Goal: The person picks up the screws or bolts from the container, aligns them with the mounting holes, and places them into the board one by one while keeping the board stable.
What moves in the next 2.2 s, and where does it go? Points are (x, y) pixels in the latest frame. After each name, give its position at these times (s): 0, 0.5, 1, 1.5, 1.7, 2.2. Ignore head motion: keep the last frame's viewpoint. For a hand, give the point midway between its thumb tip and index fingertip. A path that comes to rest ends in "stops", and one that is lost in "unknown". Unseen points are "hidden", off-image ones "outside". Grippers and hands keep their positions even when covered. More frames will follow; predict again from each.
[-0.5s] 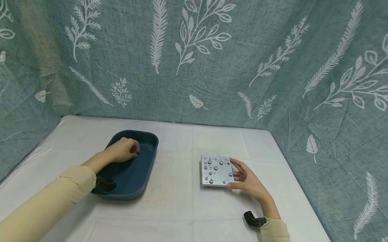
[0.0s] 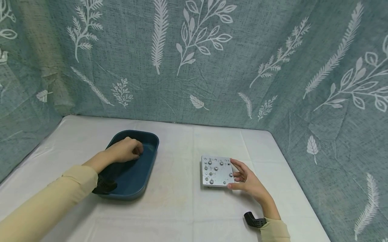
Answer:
small silver screw: hidden hidden (168, 143) (201, 153) (203, 154) (204, 157)
left hand: (136, 154) (138, 153) (161, 138) (193, 147) (195, 148) (196, 151)

